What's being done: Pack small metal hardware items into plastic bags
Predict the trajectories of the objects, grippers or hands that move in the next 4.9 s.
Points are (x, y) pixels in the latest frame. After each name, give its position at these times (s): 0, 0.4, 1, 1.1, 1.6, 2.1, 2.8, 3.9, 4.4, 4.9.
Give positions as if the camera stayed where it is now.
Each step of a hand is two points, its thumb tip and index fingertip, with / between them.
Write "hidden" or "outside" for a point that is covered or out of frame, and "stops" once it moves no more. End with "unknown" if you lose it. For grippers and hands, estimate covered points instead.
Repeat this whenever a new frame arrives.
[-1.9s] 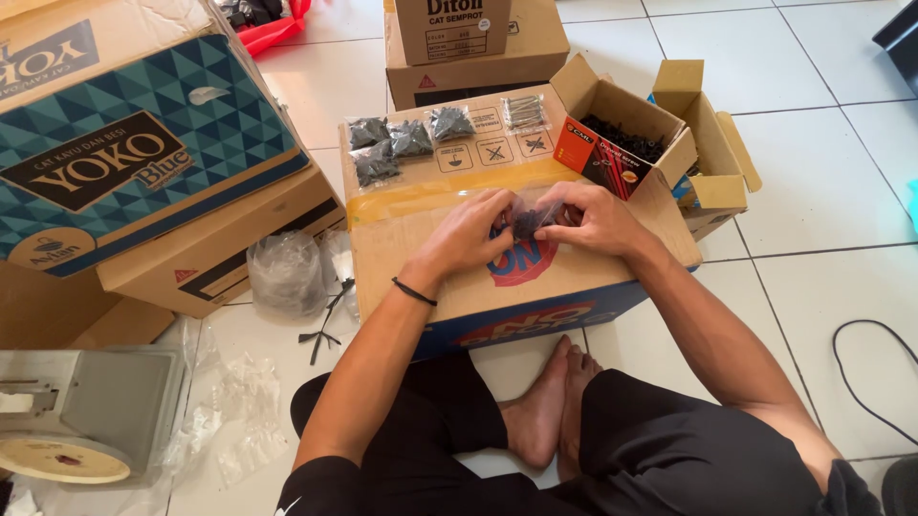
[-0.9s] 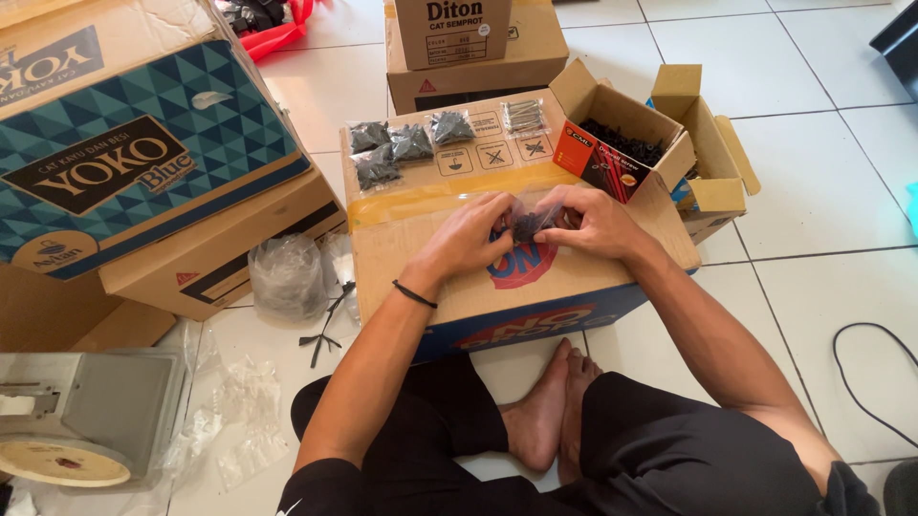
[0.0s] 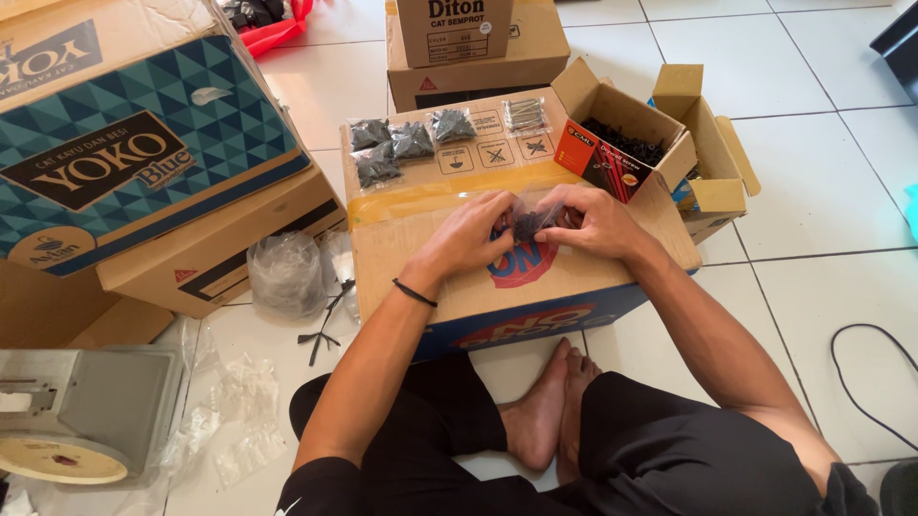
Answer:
clear plastic bag of black screws: (529, 224) (529, 224) (530, 223) (529, 224) (525, 223) (520, 222) (518, 218) stops
left hand: (513, 237)/(510, 220) (513, 237)/(510, 221) (513, 237)/(510, 221) (513, 238)/(510, 222) (523, 246)/(509, 224) (527, 245)/(521, 217) (536, 236)/(524, 217) (530, 243)/(509, 217) (531, 248)/(525, 214) (530, 236)/(528, 212)
right hand: (537, 235)/(532, 211) (538, 235)/(532, 210) (537, 235)/(533, 211) (538, 236)/(532, 211) (536, 235)/(532, 212) (565, 193)/(563, 179) (620, 140)/(609, 122) (517, 237)/(518, 211) (537, 197)/(545, 204) (538, 198)/(542, 205)

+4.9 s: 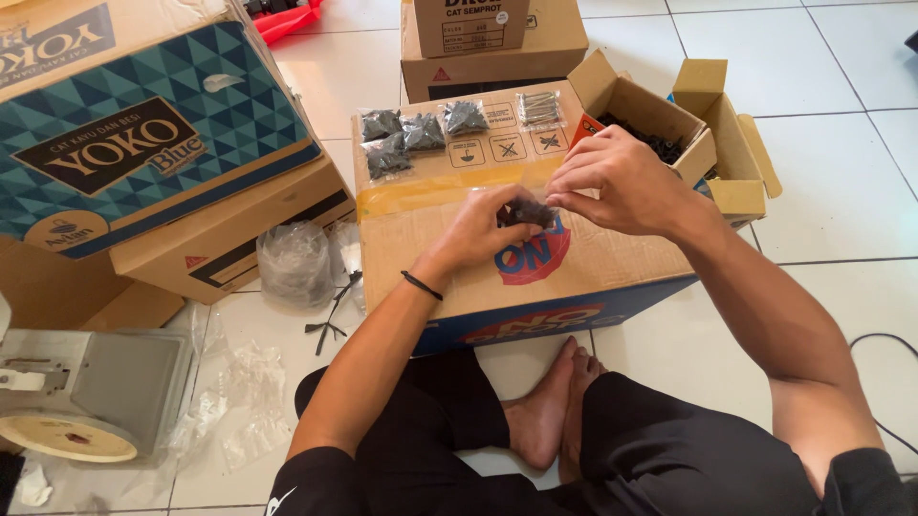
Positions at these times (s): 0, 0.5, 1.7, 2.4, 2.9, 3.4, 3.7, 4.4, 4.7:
right hand: (552, 195)/(556, 202) (552, 193)/(558, 204) (558, 189)/(548, 189) (629, 143)/(637, 130) (636, 142)/(645, 139) (634, 129)/(631, 121) (611, 129)/(604, 121) (614, 110)/(612, 106) (649, 119)/(647, 120)

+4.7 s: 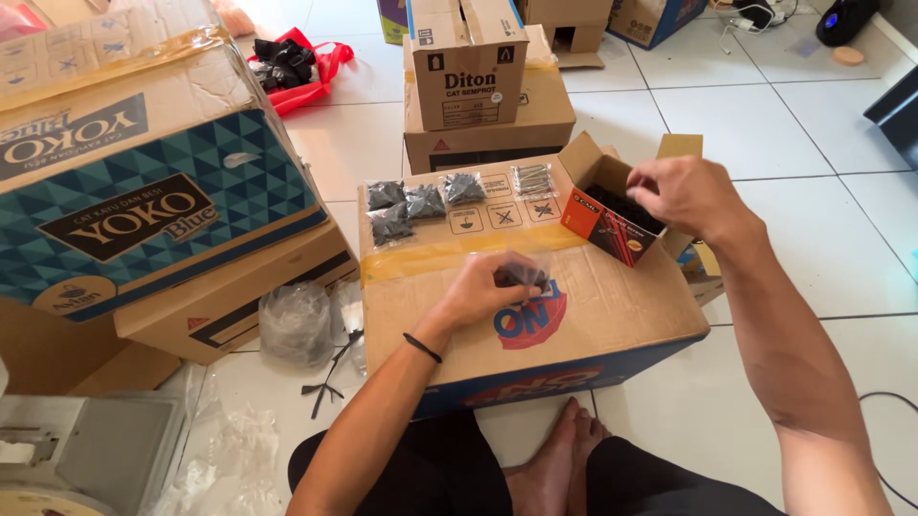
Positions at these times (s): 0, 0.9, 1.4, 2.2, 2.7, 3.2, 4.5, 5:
right hand: (635, 191)/(634, 191) (642, 211)/(644, 213) (639, 205)/(641, 190) (565, 234)/(542, 222) (568, 209)/(568, 205) (602, 202)/(620, 187) (605, 215)/(617, 204) (613, 198)/(627, 198)

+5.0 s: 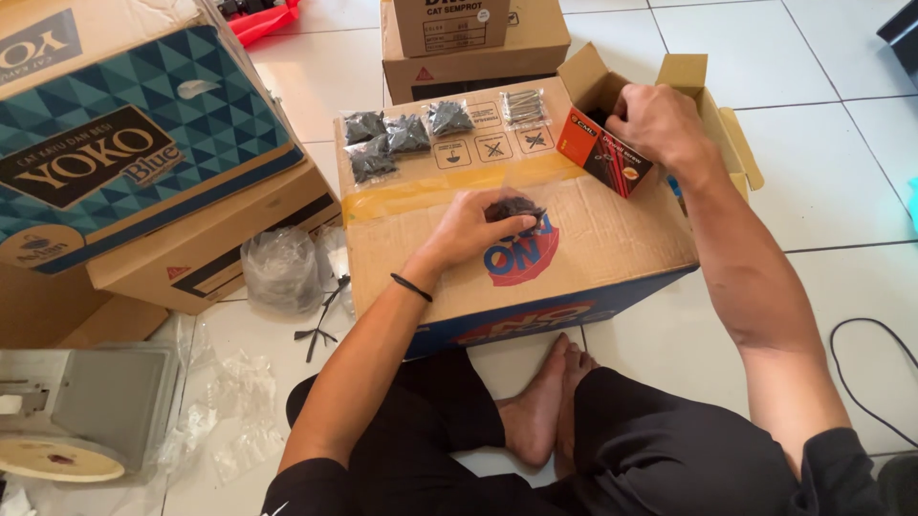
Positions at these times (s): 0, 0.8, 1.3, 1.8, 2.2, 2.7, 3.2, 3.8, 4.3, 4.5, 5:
left hand: (533, 221)/(531, 214) (530, 216)/(526, 205) (526, 205)/(517, 179) (524, 214)/(516, 193) (530, 218)/(520, 195) (527, 227)/(519, 202) (526, 224)/(518, 205) (522, 229)/(518, 198) stops
right hand: (607, 122)/(623, 122) (544, 149)/(548, 144) (526, 217)/(524, 193) (529, 224)/(525, 191) (532, 223)/(528, 194) (529, 228)/(532, 202) (527, 226)/(526, 204) (533, 220)/(533, 197) (630, 106)/(634, 96) (628, 109)/(639, 108) (641, 138)/(659, 153)

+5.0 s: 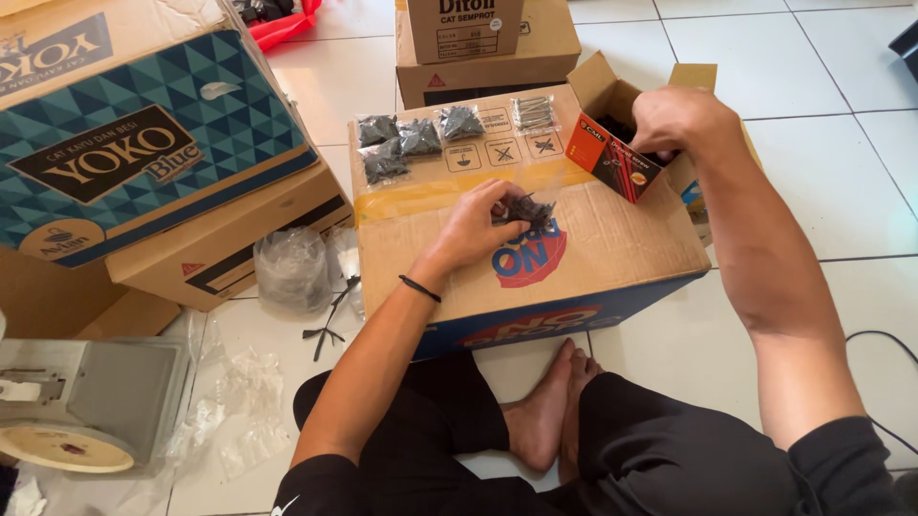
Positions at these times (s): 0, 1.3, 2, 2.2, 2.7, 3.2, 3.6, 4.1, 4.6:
small black screw: hidden hidden (618, 117) (576, 115) hidden hidden hidden hidden hidden
right hand: (648, 145)/(665, 160) (635, 153)/(658, 157) (623, 123)/(625, 123) (583, 127)/(579, 119) (559, 142)/(569, 143) (642, 141)/(642, 139) (624, 150)/(633, 142) (618, 151)/(638, 145) (650, 140)/(650, 146)

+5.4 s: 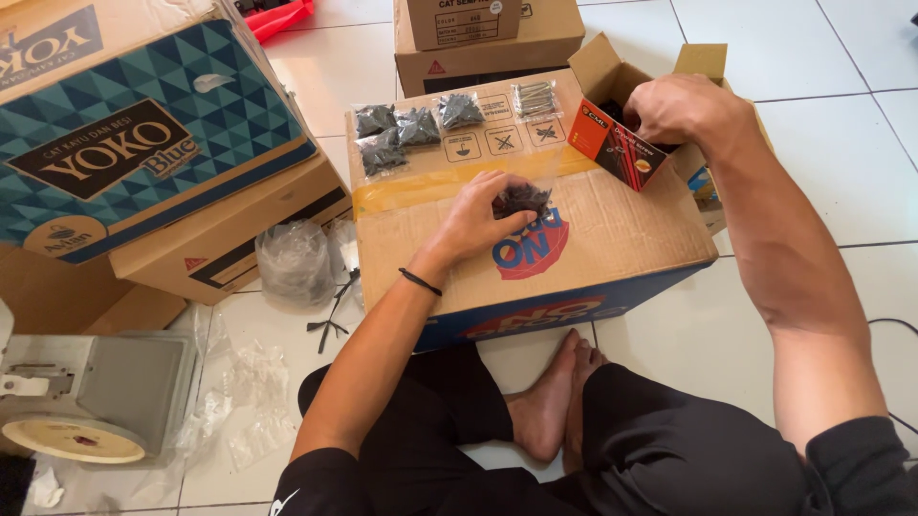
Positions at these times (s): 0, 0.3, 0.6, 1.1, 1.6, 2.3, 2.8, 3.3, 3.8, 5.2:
right hand: (650, 127)/(632, 120) (644, 131)/(637, 114) (659, 125)/(633, 112) (666, 119)/(634, 116) (650, 136)/(641, 125) (661, 124)/(632, 115) (673, 120)/(666, 140) (652, 124)/(652, 122) (569, 141)/(559, 137) (533, 219)/(534, 191)

